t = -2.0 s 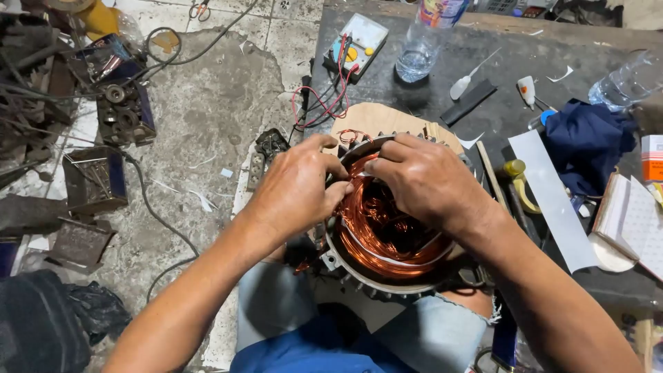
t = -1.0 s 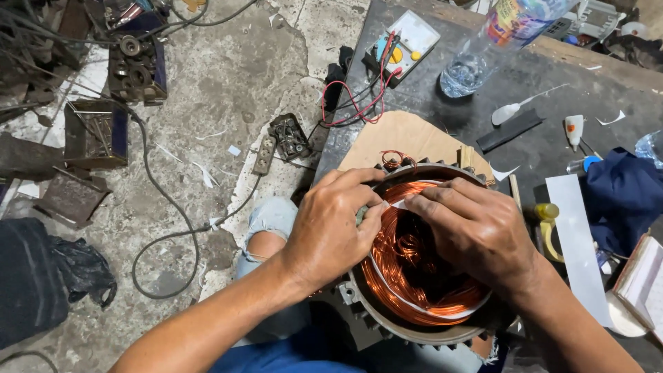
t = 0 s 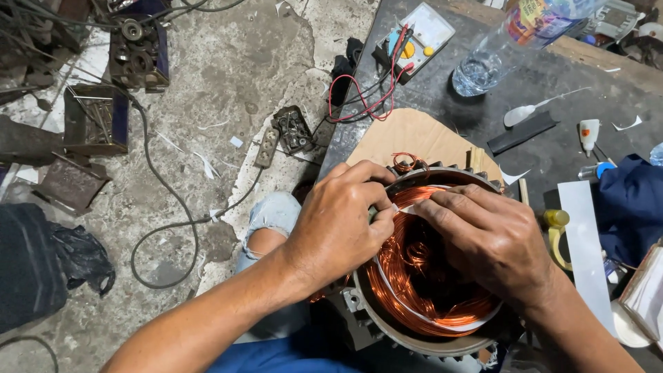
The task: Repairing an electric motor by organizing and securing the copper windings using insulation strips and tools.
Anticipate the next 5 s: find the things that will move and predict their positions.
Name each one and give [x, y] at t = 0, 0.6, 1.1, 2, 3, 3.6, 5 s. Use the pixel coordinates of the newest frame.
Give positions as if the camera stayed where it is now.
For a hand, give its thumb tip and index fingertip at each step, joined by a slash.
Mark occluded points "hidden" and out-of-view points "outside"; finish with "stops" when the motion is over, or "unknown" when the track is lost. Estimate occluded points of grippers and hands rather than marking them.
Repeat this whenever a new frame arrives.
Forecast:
white insulation paper strip: [408, 209] [408, 210] [409, 209] [413, 210] [412, 209] [448, 215] [438, 204]
left hand: [387, 209]/[386, 216] [388, 208]/[388, 217] [385, 208]/[387, 218] [386, 209]/[385, 220] [394, 210]/[398, 205] [413, 205]/[421, 211] [412, 214]/[393, 206]
right hand: [440, 222]/[417, 204] [443, 212]/[414, 202] [444, 220]/[419, 204] [452, 211]/[439, 219] [435, 210]/[427, 208] [460, 211]/[470, 230] [458, 209]/[467, 218]

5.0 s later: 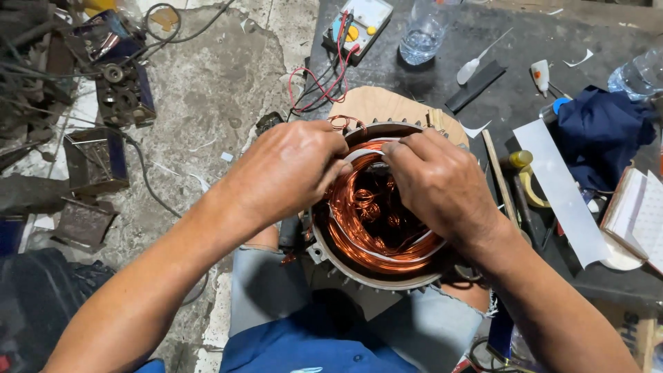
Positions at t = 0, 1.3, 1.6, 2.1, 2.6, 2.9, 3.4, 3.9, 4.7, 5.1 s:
white insulation paper strip: [368, 152] [371, 157] [389, 158] [389, 159] [378, 155] [380, 155] [381, 156] [376, 161] [376, 161] [365, 178]
long wooden stick: [501, 184] [501, 184] [501, 184] [501, 184] [501, 184] [501, 184] [504, 188] [432, 131] hidden hidden
left hand: [350, 167]/[335, 165] [297, 180]/[314, 160] [338, 170]/[329, 176] [341, 161]/[335, 170] [349, 174]/[347, 169] [346, 178]/[343, 168] [343, 167]/[347, 161] [320, 226]/[319, 204] [296, 222]/[297, 212] [283, 220]/[296, 204]
right hand: [387, 153]/[397, 160] [426, 146]/[416, 135] [429, 174]/[426, 160] [407, 158]/[411, 168] [401, 170]/[408, 166] [552, 204]/[554, 196] [508, 210]/[513, 200] [418, 244]/[420, 223] [341, 225]/[345, 217] [337, 178]/[325, 142]

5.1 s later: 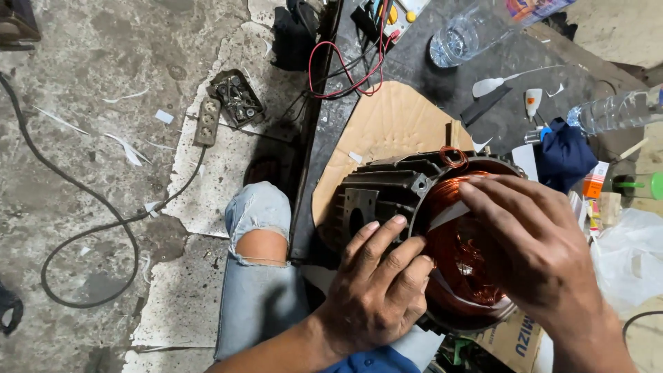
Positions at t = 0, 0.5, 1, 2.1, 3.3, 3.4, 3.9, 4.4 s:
white insulation paper strip: [454, 211] [446, 225] [446, 224] [444, 228] [452, 225] [452, 226] [441, 225] [432, 223]
left hand: [421, 281]/[429, 259] [416, 277]/[430, 260] [417, 274]/[431, 259] [421, 277]/[432, 258] [466, 287]/[438, 257] [467, 288]/[439, 258] [470, 289]/[440, 259] [475, 294]/[442, 259]
right hand: [470, 228]/[466, 186] [487, 234]/[458, 214] [479, 234]/[456, 217] [493, 252]/[456, 225] [510, 251]/[491, 238] [505, 251]/[499, 242] [497, 248]/[466, 229] [494, 251]/[449, 225]

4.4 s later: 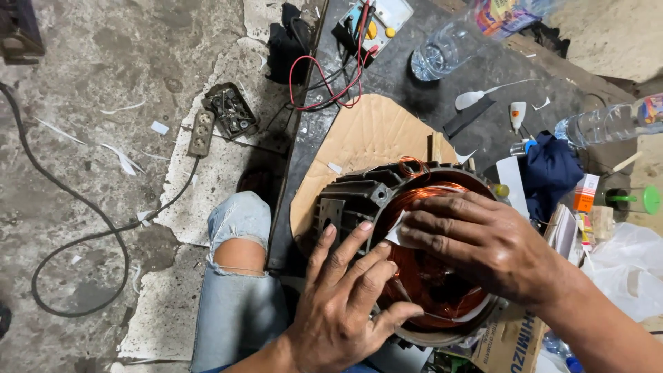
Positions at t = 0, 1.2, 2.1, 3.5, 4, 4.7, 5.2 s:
white insulation paper strip: [397, 233] [423, 224] [439, 216] [447, 208] [452, 216] stops
left hand: [424, 305]/[393, 268] [404, 237]/[405, 233] [421, 222]/[415, 227] [444, 203]/[426, 207] [448, 211]/[436, 211] [444, 207]/[430, 213] [429, 204]/[426, 216]
right hand: [440, 261]/[401, 233] [449, 226]/[439, 210] [457, 214]/[456, 214] [464, 214]/[462, 230] [467, 220]/[467, 234] [463, 219]/[463, 240] [475, 227]/[469, 231]

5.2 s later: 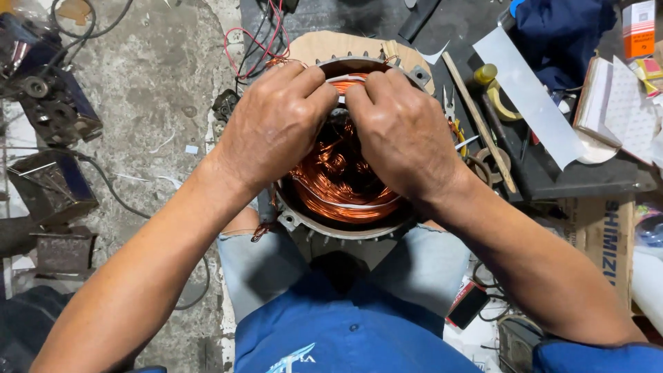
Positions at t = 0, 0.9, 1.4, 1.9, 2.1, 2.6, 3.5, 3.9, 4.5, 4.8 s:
white insulation paper strip: [342, 100] [332, 102] [332, 102] [342, 97] [346, 95] [340, 95] [346, 96] [348, 96] [355, 99] [349, 97]
left hand: [317, 98]/[316, 111] [320, 104]/[309, 117] [326, 105]/[319, 112] [313, 99]/[317, 107] [319, 94]/[327, 102] [303, 96]/[313, 101] [312, 96]/[323, 106] [329, 84]/[311, 102] [331, 83]/[326, 91] [325, 89]/[328, 95]
right hand: [376, 103]/[368, 110] [365, 95]/[364, 113] [368, 99]/[364, 117] [366, 90]/[364, 110] [345, 94]/[373, 116] [359, 91]/[370, 111] [368, 95]/[368, 110] [439, 120]/[446, 107] [367, 119]/[376, 102] [370, 88]/[376, 117]

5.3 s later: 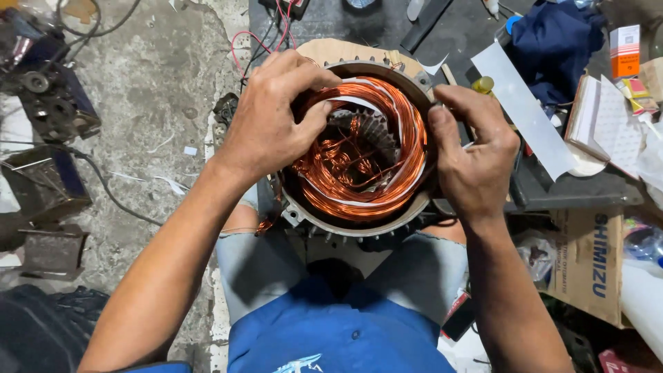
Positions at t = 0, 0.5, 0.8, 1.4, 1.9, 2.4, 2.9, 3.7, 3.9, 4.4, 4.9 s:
long wooden stick: [450, 77] [450, 77] [450, 77] [487, 115] [559, 60] [505, 114] [524, 95] [461, 65] [455, 85] [424, 99] [451, 108]
left hand: [327, 101]/[338, 89] [332, 102]/[329, 82] [329, 107]/[335, 81] [325, 105]/[330, 87] [315, 109]/[322, 102] [317, 109]/[321, 103] [318, 107]/[319, 105] [313, 109]/[323, 109] [315, 109]/[323, 109] [317, 106]/[320, 100] [329, 107]/[327, 101]
right hand: [438, 107]/[437, 90] [444, 93]/[447, 70] [537, 144]/[540, 133] [484, 157]/[492, 147] [532, 144]/[536, 135] [510, 119]/[537, 108] [593, 89]/[589, 91] [430, 104]/[436, 93] [414, 119]/[413, 107] [383, 104]/[370, 114] [401, 63]/[413, 123]

